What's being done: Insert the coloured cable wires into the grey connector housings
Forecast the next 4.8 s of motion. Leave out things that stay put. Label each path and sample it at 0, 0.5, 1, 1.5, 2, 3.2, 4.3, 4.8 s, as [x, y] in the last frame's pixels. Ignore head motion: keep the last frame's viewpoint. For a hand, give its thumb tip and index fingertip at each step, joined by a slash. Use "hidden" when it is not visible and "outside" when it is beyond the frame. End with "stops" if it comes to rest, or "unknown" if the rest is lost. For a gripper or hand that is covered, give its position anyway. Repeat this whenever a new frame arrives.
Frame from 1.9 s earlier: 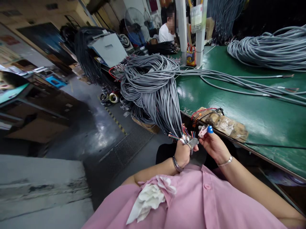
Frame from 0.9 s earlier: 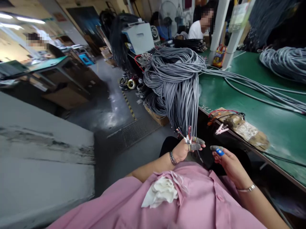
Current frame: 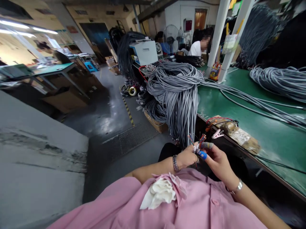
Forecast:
bunch of grey cables with coloured wire ends: [195, 148] [198, 148] [167, 137] [201, 148] [199, 144] [193, 139] [198, 138] [201, 142]
single grey cable with coloured wire ends: [202, 145] [204, 145] [222, 156] [209, 147] [206, 149] [203, 145] [208, 145] hidden
left hand: [204, 162]/[207, 150] [208, 164]/[210, 154] [180, 138]/[184, 142] [215, 156]/[209, 160] [212, 153]/[207, 154] [205, 143]/[202, 149] [211, 144]/[206, 150] [212, 151]/[206, 155]
right hand: [202, 155]/[200, 148] [203, 154]/[202, 153] [223, 155]/[222, 152] [217, 148]/[214, 149] [208, 147]/[210, 149] [210, 144]/[209, 146] [214, 141]/[211, 143] [211, 144]/[211, 147]

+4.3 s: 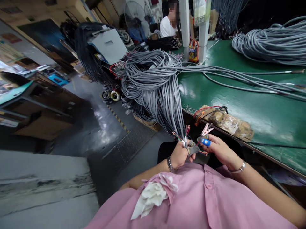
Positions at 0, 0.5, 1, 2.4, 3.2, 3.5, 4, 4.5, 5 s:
bunch of grey cables with coloured wire ends: [185, 141] [189, 145] [185, 142] [188, 136] [190, 136] [188, 138] [188, 136] [189, 137] [186, 138]
left hand: [199, 146]/[196, 153] [202, 153]/[197, 158] [199, 148]/[195, 156] [202, 144]/[199, 149] [203, 141]/[201, 145] [203, 145]/[198, 149] [203, 140]/[200, 145] [203, 142]/[200, 146] [201, 143]/[198, 148]
right hand: [202, 141]/[201, 143] [199, 146]/[201, 147] [209, 137]/[209, 143] [212, 128]/[205, 132] [215, 124]/[204, 128] [215, 125]/[205, 129] [215, 125]/[203, 130] [215, 124]/[205, 128] [212, 127]/[205, 129]

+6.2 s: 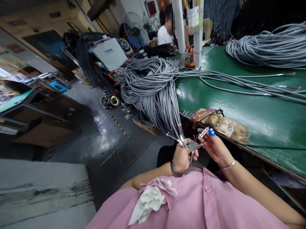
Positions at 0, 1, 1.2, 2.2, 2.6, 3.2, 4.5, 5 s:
bunch of grey cables with coloured wire ends: [182, 141] [183, 146] [189, 149] [184, 140] [183, 141] [183, 146] [185, 150] [178, 146]
left hand: [196, 144]/[195, 149] [197, 149]/[194, 155] [203, 156]/[198, 159] [199, 145]/[198, 149] [198, 144]/[197, 149] [197, 150]/[196, 154] [200, 155]/[199, 161] [190, 146]/[192, 153]
right hand: [208, 130]/[202, 133] [208, 134]/[201, 142] [199, 149]/[200, 152] [209, 129]/[200, 134] [208, 128]/[202, 134] [212, 133]/[202, 140] [197, 151]/[198, 152] [196, 148]/[198, 151]

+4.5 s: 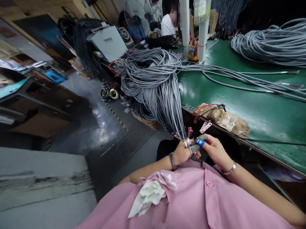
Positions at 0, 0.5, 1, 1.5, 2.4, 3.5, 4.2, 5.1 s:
bunch of grey cables with coloured wire ends: [187, 142] [180, 137] [179, 137] [183, 140] [180, 139] [187, 131] [184, 131] [184, 134]
left hand: [201, 147]/[200, 152] [193, 138]/[194, 145] [191, 137]/[192, 141] [197, 141]/[196, 151] [193, 139]/[194, 143] [202, 138]/[200, 143] [200, 137]/[197, 141] [200, 139]/[198, 144]
right hand: [199, 142]/[199, 144] [198, 140]/[200, 143] [198, 144]/[199, 147] [197, 139]/[198, 142] [198, 141]/[200, 143] [211, 122]/[205, 126] stops

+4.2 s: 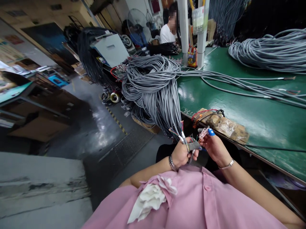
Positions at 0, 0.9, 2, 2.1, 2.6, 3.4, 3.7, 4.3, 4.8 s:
bunch of grey cables with coloured wire ends: [183, 137] [183, 140] [184, 139] [184, 139] [182, 141] [184, 140] [183, 140] [191, 148] [186, 144]
left hand: [198, 143]/[196, 147] [198, 145]/[197, 150] [198, 141]/[197, 145] [199, 142]/[196, 146] [197, 144]/[195, 150] [199, 142]/[198, 147] [198, 143]/[196, 148] [205, 157]/[200, 161] [200, 148]/[199, 155]
right hand: [209, 130]/[202, 133] [209, 129]/[203, 132] [209, 129]/[204, 132] [210, 129]/[204, 132] [213, 128]/[204, 133] [208, 128]/[203, 130] [213, 127]/[203, 131] [199, 149]/[198, 151] [201, 147]/[201, 150]

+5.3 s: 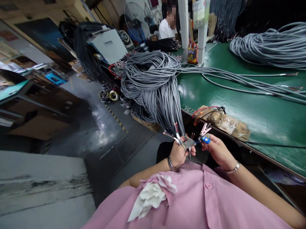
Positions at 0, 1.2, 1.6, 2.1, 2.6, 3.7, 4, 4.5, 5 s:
bunch of grey cables with coloured wire ends: [178, 139] [185, 139] [186, 137] [187, 137] [191, 145] [185, 140] [182, 137] [185, 133] [185, 135]
left hand: [192, 140]/[193, 145] [200, 143]/[199, 149] [201, 139]/[200, 144] [201, 140]/[200, 145] [206, 151]/[202, 155] [200, 145]/[201, 150] [196, 140]/[195, 144] [200, 138]/[199, 142] [200, 141]/[199, 146]
right hand: [204, 139]/[204, 142] [212, 125]/[204, 130] [212, 129]/[204, 132] [212, 125]/[205, 129] [200, 144]/[199, 146] [201, 142]/[202, 145] [202, 141]/[204, 143] [211, 125]/[204, 130] [215, 125]/[206, 130]

